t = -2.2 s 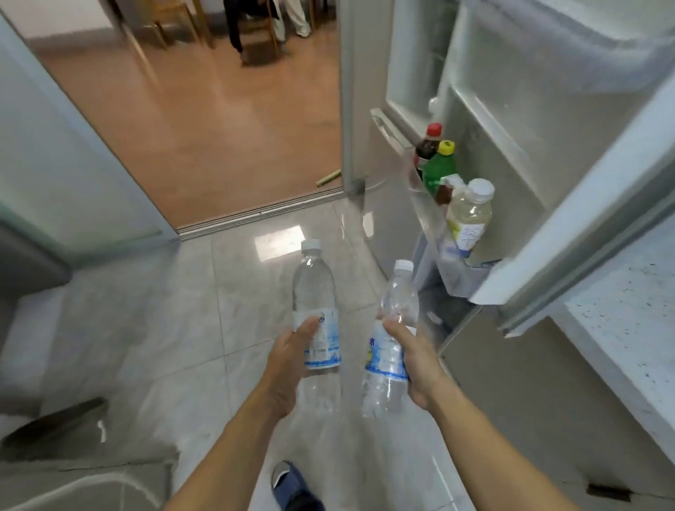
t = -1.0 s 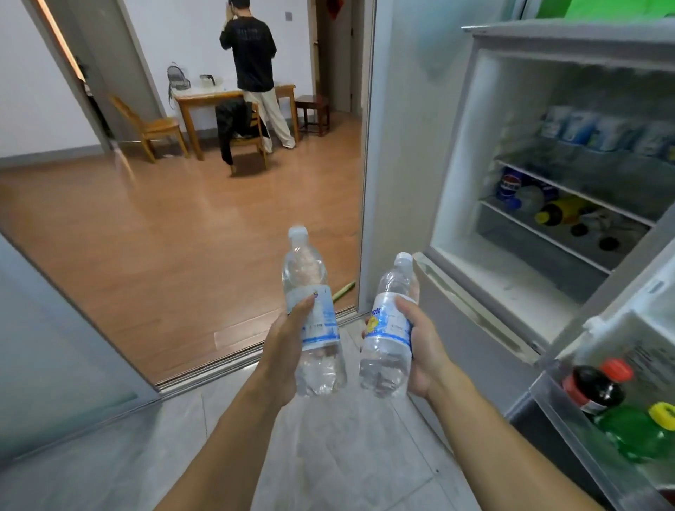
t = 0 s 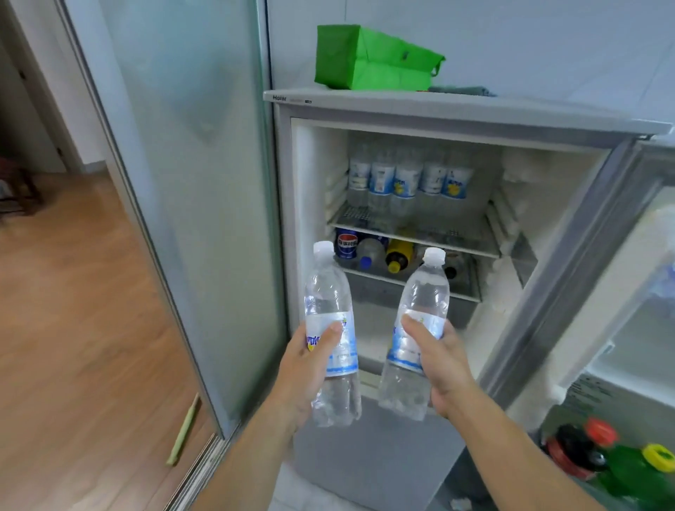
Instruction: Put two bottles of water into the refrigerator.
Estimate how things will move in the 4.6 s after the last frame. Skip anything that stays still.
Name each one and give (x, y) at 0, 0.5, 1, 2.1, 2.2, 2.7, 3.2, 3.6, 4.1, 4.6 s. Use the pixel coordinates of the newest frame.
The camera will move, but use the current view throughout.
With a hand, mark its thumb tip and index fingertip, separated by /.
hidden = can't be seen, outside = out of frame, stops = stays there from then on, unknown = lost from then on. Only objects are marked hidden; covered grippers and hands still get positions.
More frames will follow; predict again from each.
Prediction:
clear water bottle with white cap and blue-white label: (331, 337) (383, 228) (414, 187) (417, 190) (401, 190) (362, 180) (358, 180) stops
clear water bottle with white cap and blue-white label: (416, 335) (460, 229) (455, 197) (449, 194) (438, 194) (390, 184) (382, 187) stops
left hand: (338, 327)/(337, 324) (394, 235)/(383, 221) (425, 190)/(411, 174) (424, 206)/(409, 188) (407, 206)/(394, 189) (362, 202)/(350, 188) (357, 201)/(358, 190) (357, 210)/(360, 188) (339, 231)/(340, 223) (354, 358)/(351, 349)
right hand: (401, 319)/(409, 316) (443, 222)/(468, 220) (444, 187)/(468, 179) (432, 200)/(452, 198) (421, 200)/(440, 198) (377, 192)/(393, 188) (377, 205)/(389, 188) (375, 211)/(389, 183) (381, 229)/(383, 223) (446, 388)/(447, 377)

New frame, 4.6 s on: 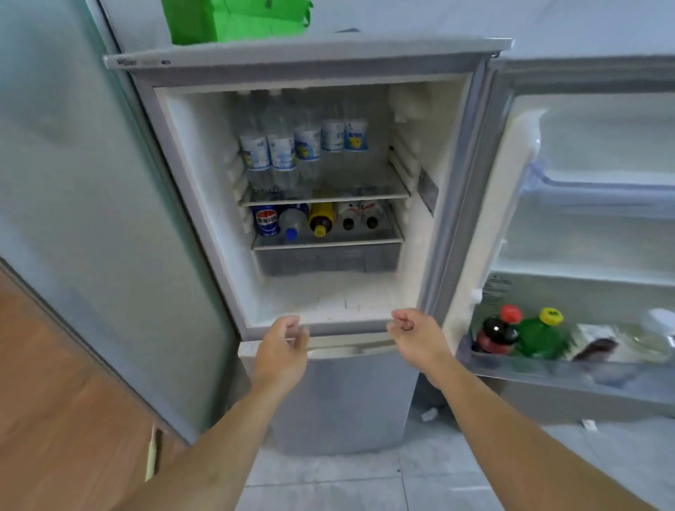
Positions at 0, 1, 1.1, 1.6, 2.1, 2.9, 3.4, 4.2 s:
left hand: (303, 326)/(298, 319) outside outside outside (631, 487)/(627, 491) outside outside (620, 167)/(598, 162)
right hand: (392, 323)/(391, 313) outside outside outside outside outside outside (630, 145)/(619, 140)

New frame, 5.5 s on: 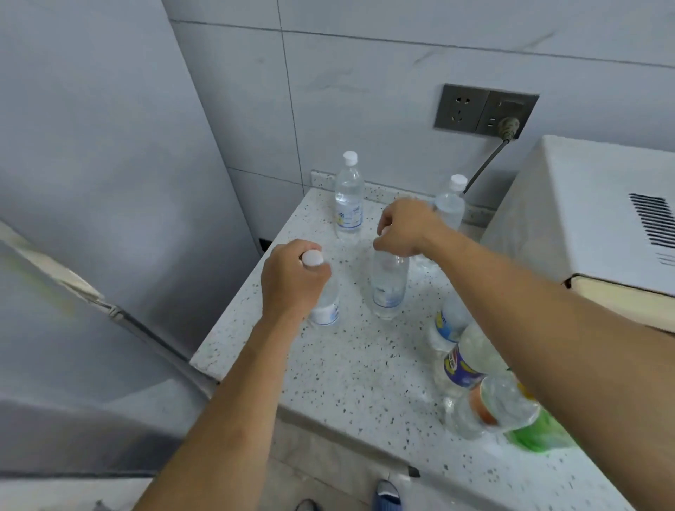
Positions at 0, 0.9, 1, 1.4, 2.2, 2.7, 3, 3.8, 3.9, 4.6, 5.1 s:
clear water bottle with white cap and pale lemon label: (322, 293) (296, 317) (293, 331) (286, 442) outside outside outside outside outside outside outside
clear water bottle with white cap and pale lemon label: (388, 279) (384, 326) (386, 334) (378, 402) outside outside outside outside outside outside outside
left hand: (323, 265)/(321, 251) (317, 334)/(292, 316) (312, 345)/(293, 330) (289, 445)/(287, 427) outside outside outside outside outside outside outside
right hand: (377, 242)/(381, 236) (357, 332)/(387, 312) (363, 339)/(387, 322) (375, 387)/(365, 384) outside outside outside outside outside outside outside

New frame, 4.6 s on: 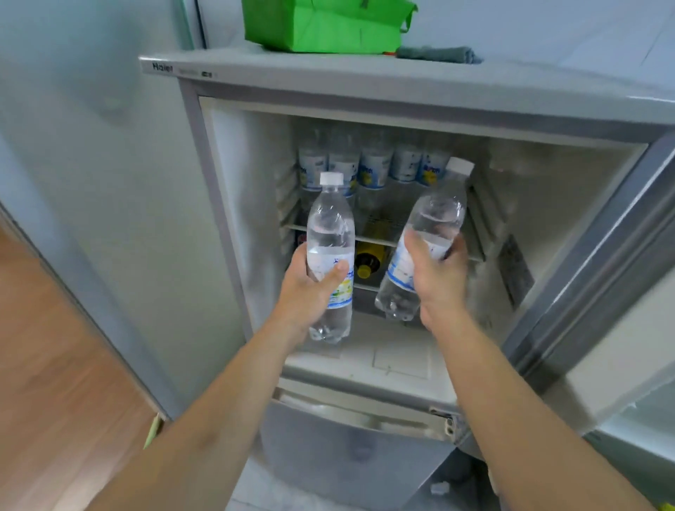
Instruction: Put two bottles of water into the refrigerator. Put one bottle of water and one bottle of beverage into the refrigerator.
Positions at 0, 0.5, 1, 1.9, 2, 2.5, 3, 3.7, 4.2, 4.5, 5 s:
clear water bottle with white cap and pale lemon label: (330, 263) (368, 181) (367, 181) (372, 179) (371, 179) (367, 181) (367, 181) hidden hidden hidden hidden
clear water bottle with white cap and pale lemon label: (424, 242) (421, 190) (412, 183) (405, 177) (404, 177) (400, 176) (400, 176) hidden hidden hidden hidden
left hand: (344, 263)/(331, 249) (383, 181)/(360, 163) (384, 199)/(353, 169) (372, 199)/(350, 183) (372, 199)/(353, 185) (349, 212)/(345, 205) (363, 294)/(361, 281) outside outside outside outside
right hand: (407, 231)/(429, 226) (408, 177)/(433, 171) (397, 178)/(426, 164) (398, 198)/(414, 186) (397, 197)/(414, 187) (408, 200)/(407, 197) (421, 312)/(418, 304) outside outside outside unknown

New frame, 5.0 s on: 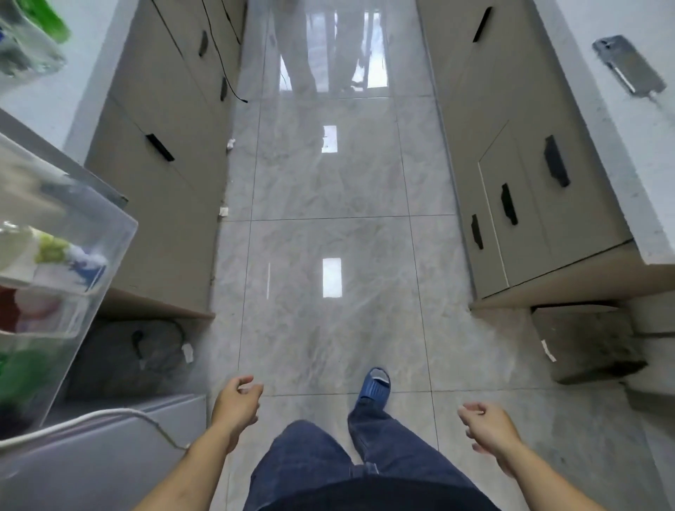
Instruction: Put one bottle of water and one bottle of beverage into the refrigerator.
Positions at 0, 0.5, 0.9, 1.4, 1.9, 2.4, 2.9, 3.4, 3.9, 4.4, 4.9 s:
clear water bottle with bright blue and yellow label: hidden outside outside outside outside outside outside outside outside (24, 94) (129, 104)
green tea bottle with green cap: (44, 17) (44, 17) (44, 17) (44, 17) (44, 17) (44, 17) (44, 17) (36, 16) (40, 19) (60, 7) (101, 50)
left hand: (258, 385)/(253, 380) (256, 316)/(252, 317) (233, 212)/(230, 215) (218, 180)/(217, 185) (139, 121)/(131, 125) outside outside outside outside outside (81, 68)/(104, 85)
right hand: (461, 412)/(463, 412) (402, 233)/(405, 236) (359, 153)/(361, 158) (315, 100)/(317, 95) (174, 72)/(177, 77) (43, 25)/(38, 23) outside outside (18, 3)/outside outside (70, 9)/(66, 18)

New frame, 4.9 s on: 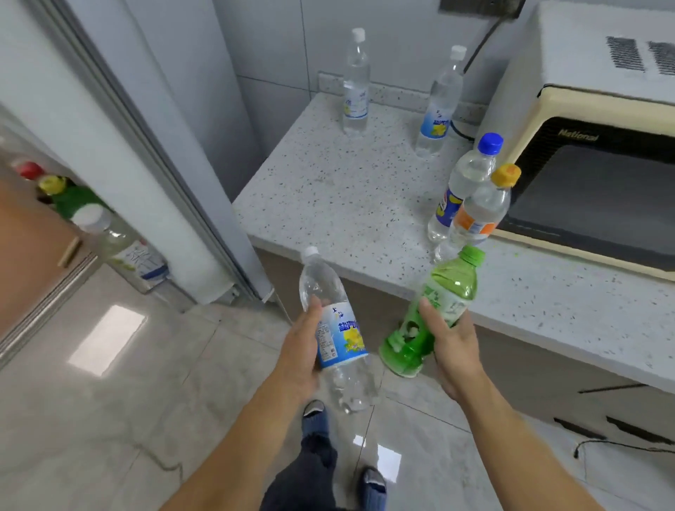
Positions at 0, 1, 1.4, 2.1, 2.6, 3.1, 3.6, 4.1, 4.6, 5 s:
clear water bottle with bright blue and yellow label: (336, 331) outside outside outside outside outside outside outside outside outside
green tea bottle with green cap: (430, 314) outside outside outside outside outside outside outside outside outside
left hand: (319, 302)/(341, 313) outside outside outside outside outside outside outside outside outside
right hand: (418, 302)/(423, 293) outside outside outside outside outside outside outside outside outside

